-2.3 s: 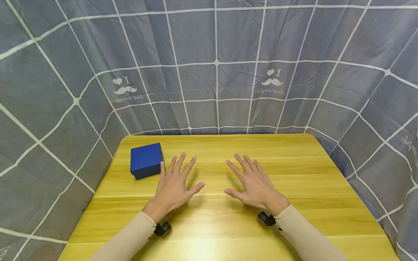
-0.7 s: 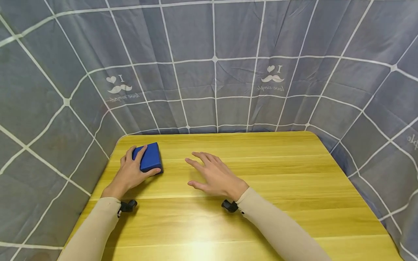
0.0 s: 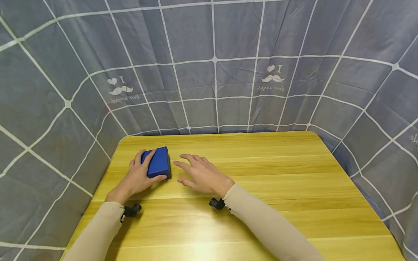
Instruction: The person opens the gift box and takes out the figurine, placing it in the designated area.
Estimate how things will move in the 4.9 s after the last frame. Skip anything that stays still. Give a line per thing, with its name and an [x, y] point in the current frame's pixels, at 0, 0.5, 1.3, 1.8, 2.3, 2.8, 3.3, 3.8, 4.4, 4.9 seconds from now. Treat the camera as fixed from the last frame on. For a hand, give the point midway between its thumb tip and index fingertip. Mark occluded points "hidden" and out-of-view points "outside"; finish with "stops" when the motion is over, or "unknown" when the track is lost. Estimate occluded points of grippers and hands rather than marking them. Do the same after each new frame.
blue gift box lid: [155, 162] [166, 168] [181, 176] [193, 179] [209, 183] [217, 183] [222, 182] [219, 186] [219, 185] [218, 183]
blue gift box base: [157, 173] [167, 179] [181, 186] [193, 190] [208, 194] [216, 194] [222, 192] [216, 195] stops
left hand: [158, 163] [166, 169] [181, 175] [188, 178] [200, 183] [208, 186] stops
right hand: [173, 171] [171, 174] [186, 183] [198, 185] [216, 188] [225, 188] [230, 188] [227, 192] [227, 192] [227, 188]

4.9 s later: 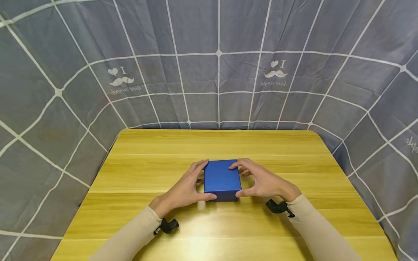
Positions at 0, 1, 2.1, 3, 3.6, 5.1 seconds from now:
blue gift box lid: [222, 176] [213, 165] [192, 153] [182, 149] [178, 149] [171, 158]
left hand: [211, 177] [202, 164] [177, 149] [167, 145] [163, 148] [154, 163]
right hand: [230, 182] [221, 165] [204, 151] [195, 149] [190, 150] [179, 167]

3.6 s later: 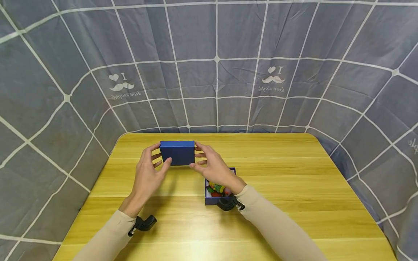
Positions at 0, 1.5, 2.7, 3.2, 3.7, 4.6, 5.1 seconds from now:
blue gift box lid: [178, 153] [171, 161] [172, 165] stops
left hand: [162, 152] [154, 166] [161, 168] [178, 170] [192, 172] [211, 181] [211, 182]
right hand: [190, 153] [178, 171] [179, 170] [188, 167] [200, 168] [211, 181] [210, 184]

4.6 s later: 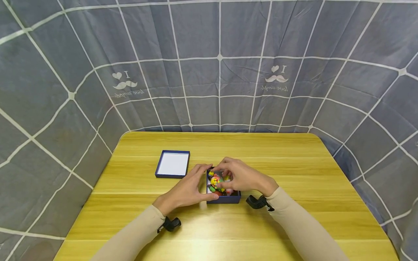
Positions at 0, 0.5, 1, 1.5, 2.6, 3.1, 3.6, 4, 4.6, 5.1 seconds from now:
pink-hatted yellow and green figurine: [217, 181] [217, 181] [217, 182] [218, 181] [218, 181] [218, 180] [219, 177] [219, 175] [221, 173] [225, 169]
right hand: [213, 179] [212, 183] [211, 183] [211, 184] [211, 183] [213, 182] [214, 179] [214, 177] [217, 176] [220, 171]

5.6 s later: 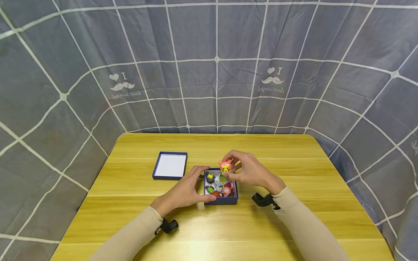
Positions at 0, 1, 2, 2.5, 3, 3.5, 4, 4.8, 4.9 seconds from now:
pink-hatted yellow and green figurine: [226, 167] [234, 164] [244, 159] [245, 160] [243, 163] stops
right hand: [222, 170] [229, 164] [240, 160] stops

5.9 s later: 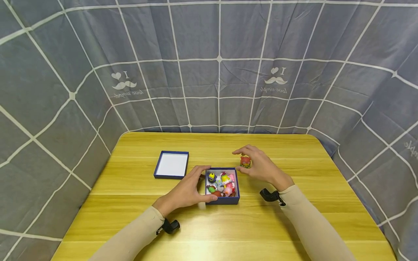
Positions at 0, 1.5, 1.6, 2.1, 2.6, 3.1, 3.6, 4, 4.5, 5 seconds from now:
right hand: [232, 162] [212, 175] [211, 175] [209, 177] [208, 179] [208, 179] [209, 178] [210, 175] [212, 173] [215, 170]

